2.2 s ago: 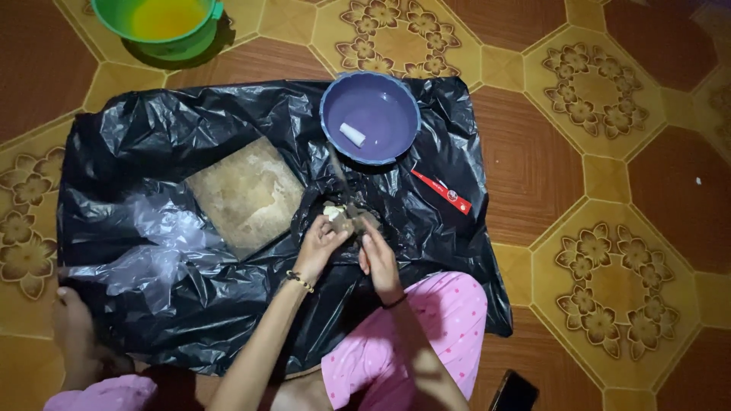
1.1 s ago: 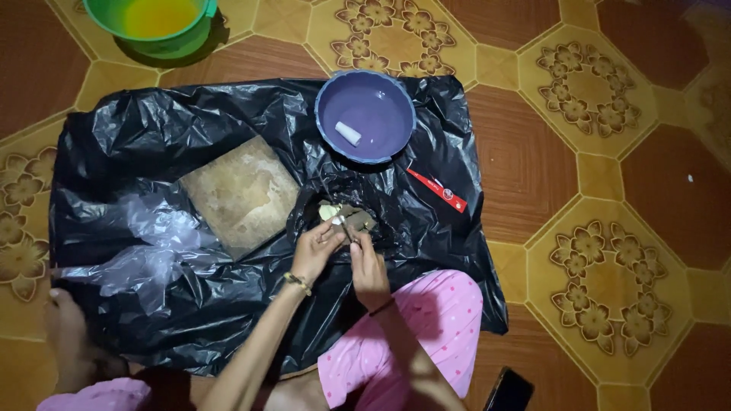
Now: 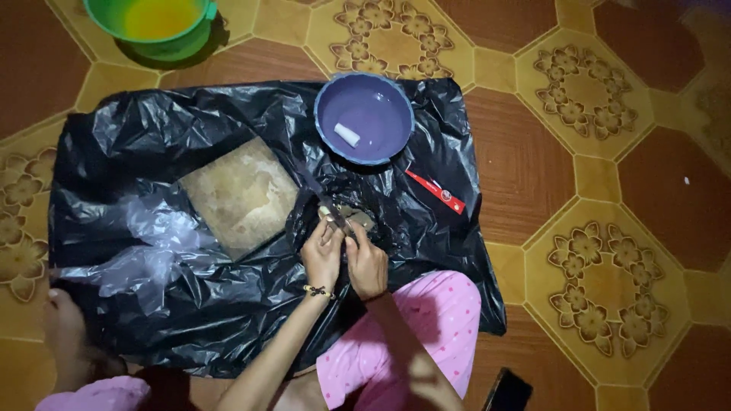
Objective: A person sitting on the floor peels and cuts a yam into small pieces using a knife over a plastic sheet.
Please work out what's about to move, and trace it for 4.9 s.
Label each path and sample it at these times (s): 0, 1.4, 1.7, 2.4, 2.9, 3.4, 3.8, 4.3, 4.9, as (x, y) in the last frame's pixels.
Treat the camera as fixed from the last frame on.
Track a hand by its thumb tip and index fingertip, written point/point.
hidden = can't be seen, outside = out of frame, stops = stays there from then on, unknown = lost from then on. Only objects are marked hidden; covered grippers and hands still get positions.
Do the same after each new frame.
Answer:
knife with red and black handle: (335, 213) (343, 215) (344, 198) (360, 190) (331, 217) (325, 213) (330, 209) (343, 210) (345, 203)
small peeled yam piece: (327, 217) (335, 216) (339, 220) (339, 223) (337, 222) (335, 220) (334, 219) (342, 221) (342, 221)
right hand: (351, 240)/(349, 225) (351, 231)/(337, 215) (361, 221)/(357, 252) (375, 218)/(363, 218) (349, 243)/(357, 210) (343, 244)/(344, 218) (347, 241)/(345, 219) (360, 234)/(347, 221) (364, 229)/(347, 247)

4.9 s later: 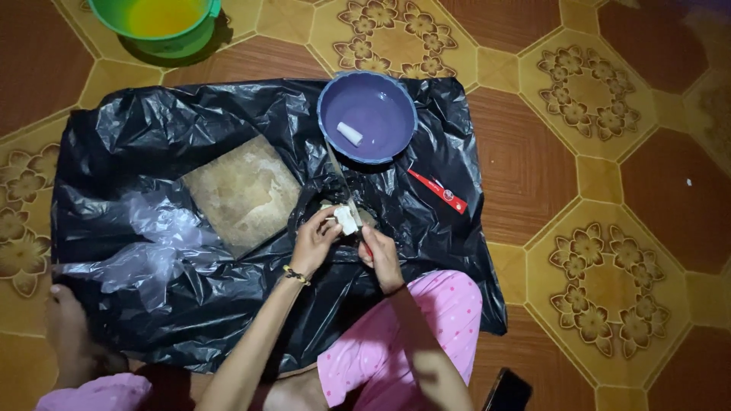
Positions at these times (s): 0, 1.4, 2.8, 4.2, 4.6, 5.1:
knife with red and black handle: (348, 201) (334, 206) (335, 209) (346, 203) (340, 200) (348, 195)
right hand: (367, 227)/(349, 245) (348, 233)/(349, 219) (350, 238)/(351, 221) (359, 225)/(349, 209) (346, 223)/(342, 208) (363, 217)/(349, 231)

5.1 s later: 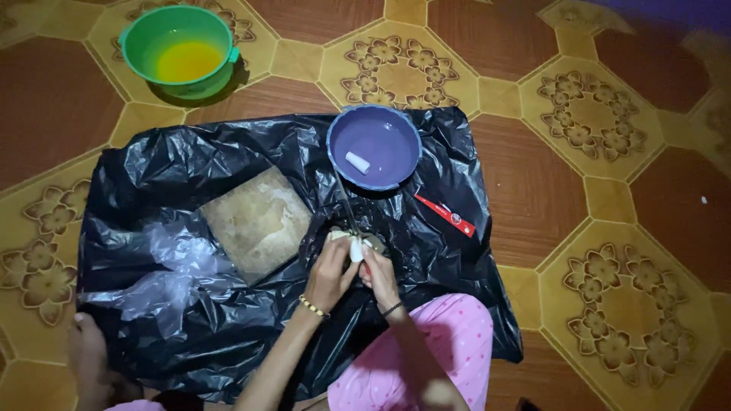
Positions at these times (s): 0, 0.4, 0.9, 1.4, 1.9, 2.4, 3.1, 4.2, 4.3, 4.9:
knife with red and black handle: (353, 225) (341, 235) (338, 239) (345, 237) (344, 239) (345, 231) (346, 223) (357, 225) (356, 225) (356, 218)
small peeled yam piece: (355, 249) (339, 244) (339, 249) (342, 247) (342, 248) (342, 246) (344, 244) (353, 232) stops
left hand: (358, 258)/(352, 242) (343, 256)/(332, 240) (344, 260)/(334, 248) (346, 255)/(340, 244) (346, 257)/(339, 244) (342, 257)/(335, 241) (343, 256)/(340, 237) (356, 240)/(350, 218) stops
right hand: (368, 246)/(355, 260) (359, 263)/(356, 240) (352, 265)/(348, 243) (351, 255)/(346, 242) (352, 258)/(347, 246) (359, 246)/(355, 271) (361, 244)/(352, 262) (361, 241)/(359, 226) (360, 241)/(360, 226) (372, 236)/(362, 248)

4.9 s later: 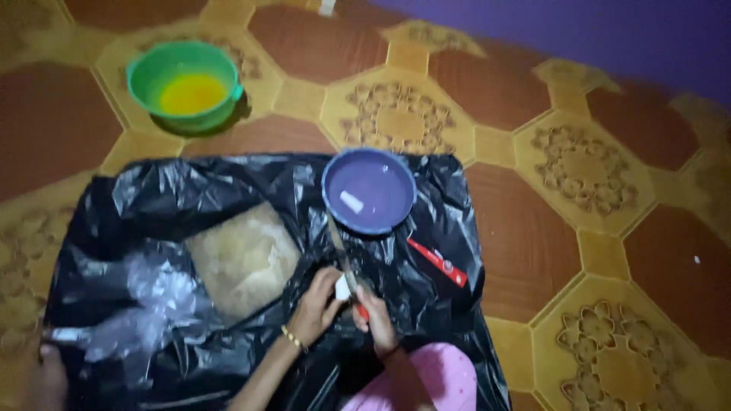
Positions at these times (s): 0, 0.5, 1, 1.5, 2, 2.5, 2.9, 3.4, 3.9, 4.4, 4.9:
knife with red and black handle: (347, 271) (355, 269) (385, 298) (405, 298) (409, 295) (400, 272) (420, 271) (420, 260) (420, 275) (403, 294) (342, 291)
small peeled yam piece: (342, 288) (333, 282) (347, 221) (356, 221) stops
brown unpeeled yam: hidden hidden hidden hidden hidden hidden hidden hidden (343, 284) (336, 291) (332, 294)
left hand: (340, 300)/(341, 274) (338, 299)/(327, 269) (350, 233)/(344, 209) (356, 237)/(350, 222) (339, 289)/(338, 281) (332, 271)/(343, 259) (324, 310)/(330, 308) (348, 276)/(357, 264) (338, 297)/(340, 273) (332, 300)/(330, 282) (326, 287)/(323, 290)
right hand: (363, 291)/(352, 302) (370, 283)/(367, 318) (396, 318)/(384, 348) (412, 313)/(391, 296) (390, 304)/(431, 283) (396, 294)/(422, 258) (412, 293)/(445, 258) (416, 294)/(449, 262) (414, 298)/(447, 267) (404, 303)/(425, 280) (355, 329)/(359, 322)

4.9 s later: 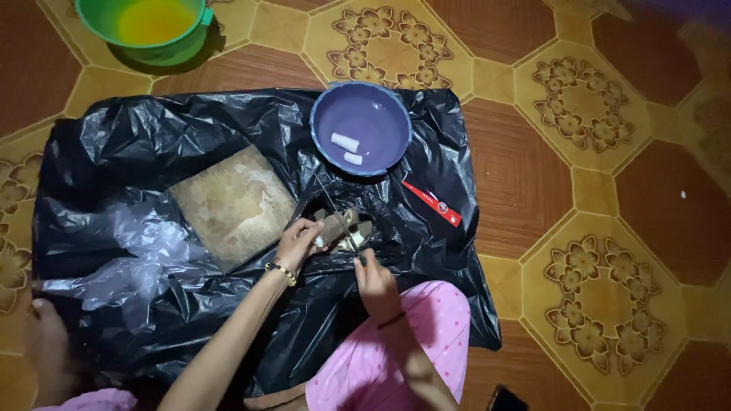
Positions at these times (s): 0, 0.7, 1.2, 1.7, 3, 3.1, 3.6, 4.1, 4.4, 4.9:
knife with red and black handle: (344, 225) (346, 221) (352, 221) (361, 227) (359, 221) (366, 218) (358, 226) stops
brown unpeeled yam: (332, 229) (338, 230) (338, 227) (344, 229) (350, 236) stops
left hand: (326, 223)/(323, 226) (348, 249)/(335, 215) (340, 231)/(329, 222) (346, 237)/(335, 228) (353, 249)/(343, 228) (353, 249)/(344, 228) (351, 249)/(348, 228) (353, 253)/(345, 234) (353, 250)/(344, 232) (358, 252)/(348, 228)

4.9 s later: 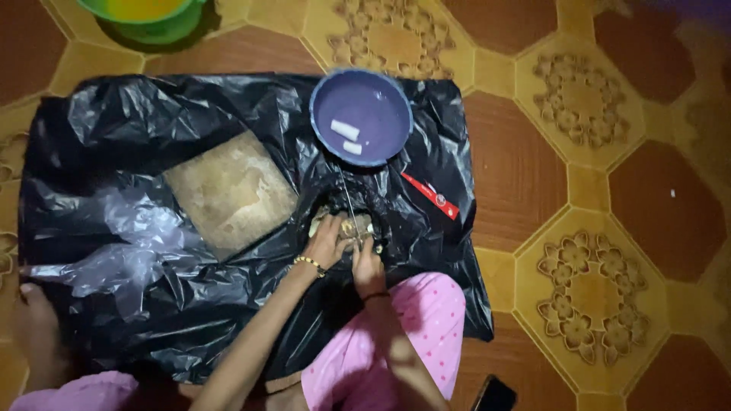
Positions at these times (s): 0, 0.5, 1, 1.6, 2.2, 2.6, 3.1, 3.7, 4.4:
knife with red and black handle: (353, 217) (367, 213) (359, 219) (369, 215) (370, 216) (371, 218) (366, 217) (357, 213) (352, 217)
left hand: (352, 241)/(343, 217) (356, 240)/(345, 221) (345, 236)/(337, 216) (345, 240)/(333, 222) (353, 230)/(339, 214) (338, 215)/(335, 223) (353, 238)/(344, 223) (348, 239)/(343, 222) (351, 233)/(345, 221)
right hand: (356, 248)/(367, 242) (357, 245)/(364, 245) (352, 253)/(352, 258) (365, 249)/(367, 251) (367, 251)/(368, 254) (366, 252)/(369, 253) (363, 251)/(367, 252) stops

